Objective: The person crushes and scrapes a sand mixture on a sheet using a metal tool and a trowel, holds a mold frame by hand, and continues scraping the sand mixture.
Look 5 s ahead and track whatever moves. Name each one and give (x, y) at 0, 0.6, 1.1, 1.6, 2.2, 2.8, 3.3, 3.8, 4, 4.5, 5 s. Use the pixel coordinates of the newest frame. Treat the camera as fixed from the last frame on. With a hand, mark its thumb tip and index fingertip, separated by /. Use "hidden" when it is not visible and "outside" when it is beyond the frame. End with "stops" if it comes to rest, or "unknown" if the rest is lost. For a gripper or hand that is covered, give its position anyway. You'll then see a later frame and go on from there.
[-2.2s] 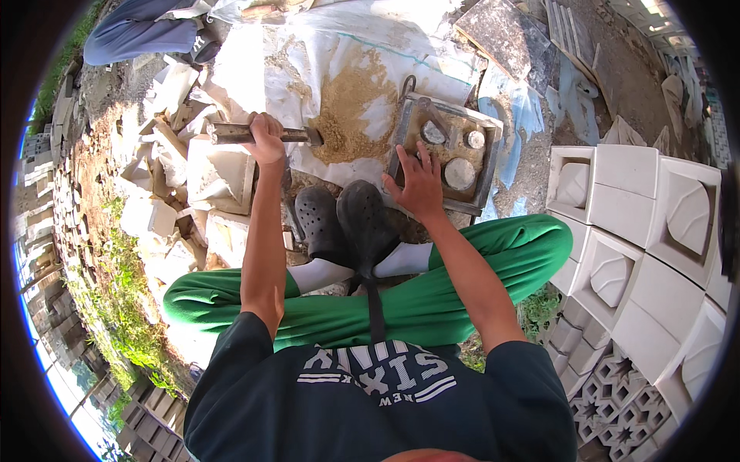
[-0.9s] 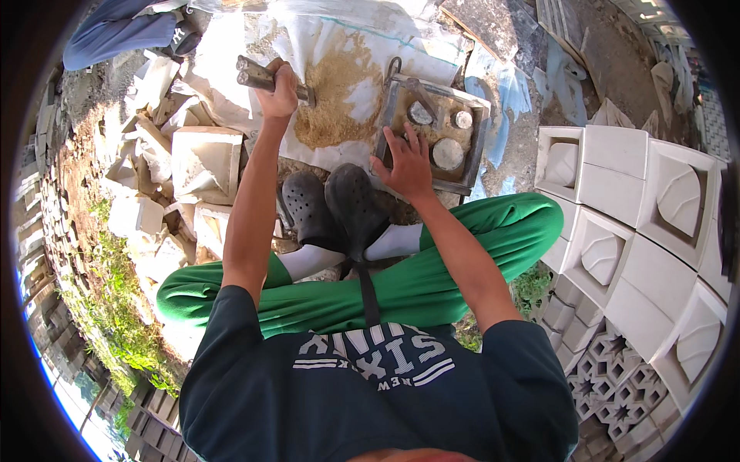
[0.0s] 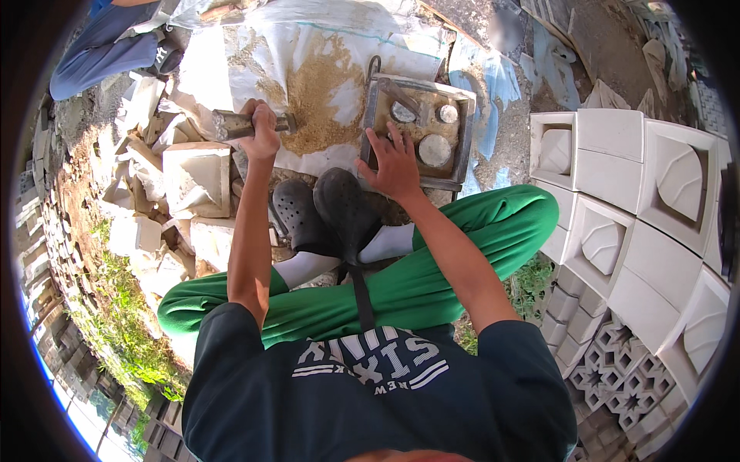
metal tamping tool: (257, 124) (224, 130) (206, 149) (225, 151) (243, 122) (226, 126) (238, 132) (234, 134) (209, 146) (226, 140) (240, 139)
left hand: (260, 106)/(259, 124) (235, 104)/(237, 124) (212, 128)/(213, 147) (224, 126)/(226, 145) (243, 101)/(241, 119) (243, 100)/(239, 120) (238, 111)/(237, 128) (235, 117)/(236, 134) (217, 122)/(219, 142) (228, 115)/(230, 135) (239, 120)/(239, 136)

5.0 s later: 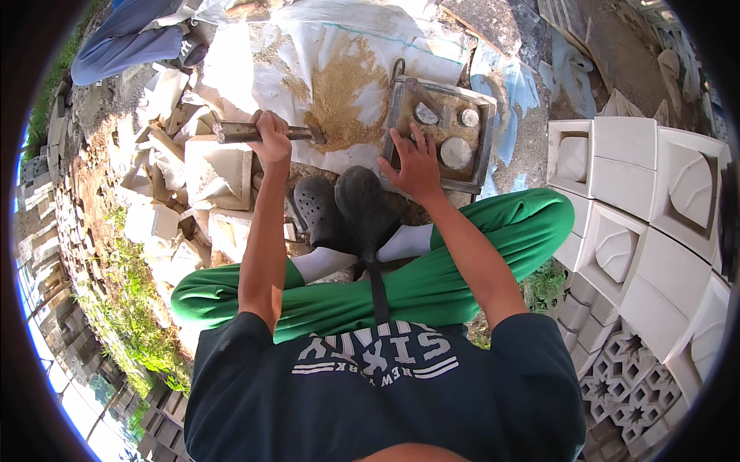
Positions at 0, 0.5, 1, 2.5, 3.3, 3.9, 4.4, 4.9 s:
metal tamping tool: (267, 133) (275, 126) (278, 100) (274, 105) (266, 133) (269, 127) (267, 132) (254, 128)
left hand: (267, 114)/(266, 129) (275, 107)/(277, 125) (289, 77)/(285, 96) (281, 90)/(277, 105) (264, 114)/(265, 131) (274, 108)/(274, 125) (278, 110)/(276, 128) (270, 103)/(270, 121)

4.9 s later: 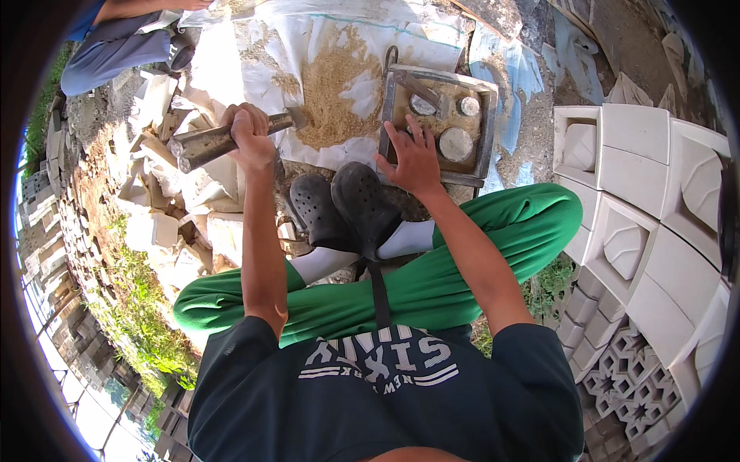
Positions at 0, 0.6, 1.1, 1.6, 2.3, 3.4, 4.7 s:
metal tamping tool: (238, 136) (254, 140) (250, 132) (296, 106) (341, 118) (295, 113) (279, 90)
left hand: (253, 108)/(254, 127) (253, 121)/(256, 136) (246, 112)/(248, 131) (306, 104)/(300, 112) (292, 192)/(275, 184) (326, 170)/(304, 153) (319, 167)/(296, 154)
right hand: (380, 155)/(390, 124) (380, 157)/(390, 125) (380, 156)/(391, 125) (348, 148)/(359, 103) (335, 86)/(352, 106) (285, 92)/(300, 102) (256, 82)/(279, 91)

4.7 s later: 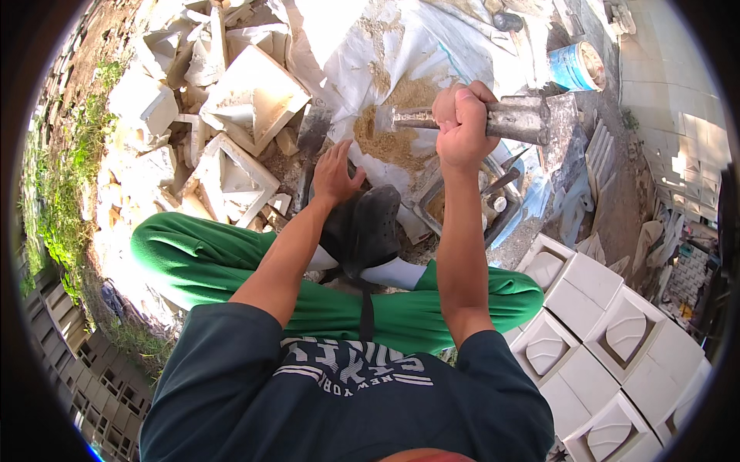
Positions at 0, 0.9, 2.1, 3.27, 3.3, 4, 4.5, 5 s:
metal tamping tool: (468, 119) (443, 115) (488, 154) (427, 139) (425, 138) (436, 114) (439, 116) (461, 120)
right hand: (457, 93)/(467, 119) (439, 95)/(450, 116) (490, 134)/(494, 153) (430, 129)/(437, 145) (426, 127)/(433, 142) (432, 92)/(443, 113) (432, 101)/(443, 121) (454, 99)/(464, 122)

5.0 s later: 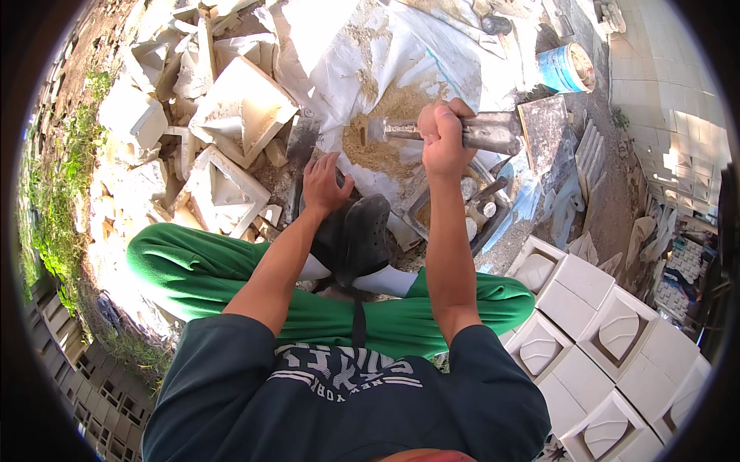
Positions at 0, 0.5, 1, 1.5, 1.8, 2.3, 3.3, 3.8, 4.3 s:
metal tamping tool: (446, 131) (457, 146) (454, 152) (452, 157) (417, 145) (418, 127) (414, 125) (403, 131) (409, 123)
right hand: (438, 110)/(450, 133) (453, 127)/(459, 149) (446, 128)/(451, 149) (452, 133)/(459, 158) (429, 127)/(433, 149) (422, 108)/(431, 128) (404, 106)/(414, 125) (391, 115)/(398, 132) (394, 108)/(403, 125)

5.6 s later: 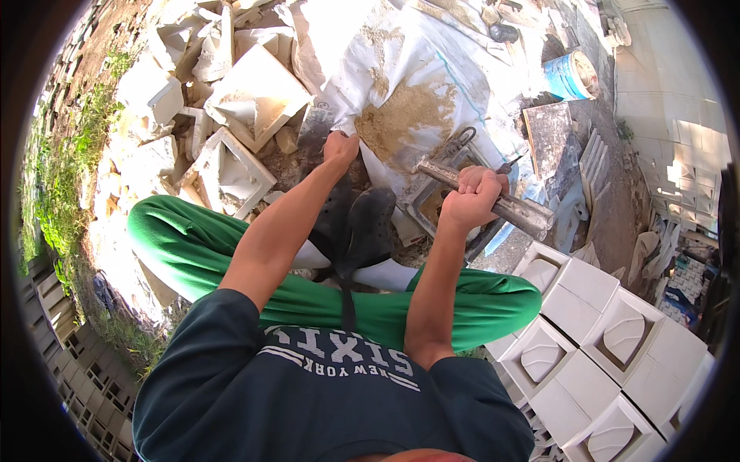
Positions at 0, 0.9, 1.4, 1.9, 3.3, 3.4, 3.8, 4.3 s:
metal tamping tool: (478, 194) (468, 170) (453, 115) (454, 141) (449, 123) (420, 123) (465, 135) (463, 124)
left hand: (354, 139)/(346, 143) (341, 150)/(337, 150) stops
right hand: (486, 172)/(483, 192) (464, 140)/(465, 163) (432, 90)/(440, 112) (431, 117)/(439, 138) (427, 101)/(434, 120) (414, 105)/(419, 122) (443, 104)/(450, 128) (441, 96)/(447, 119)

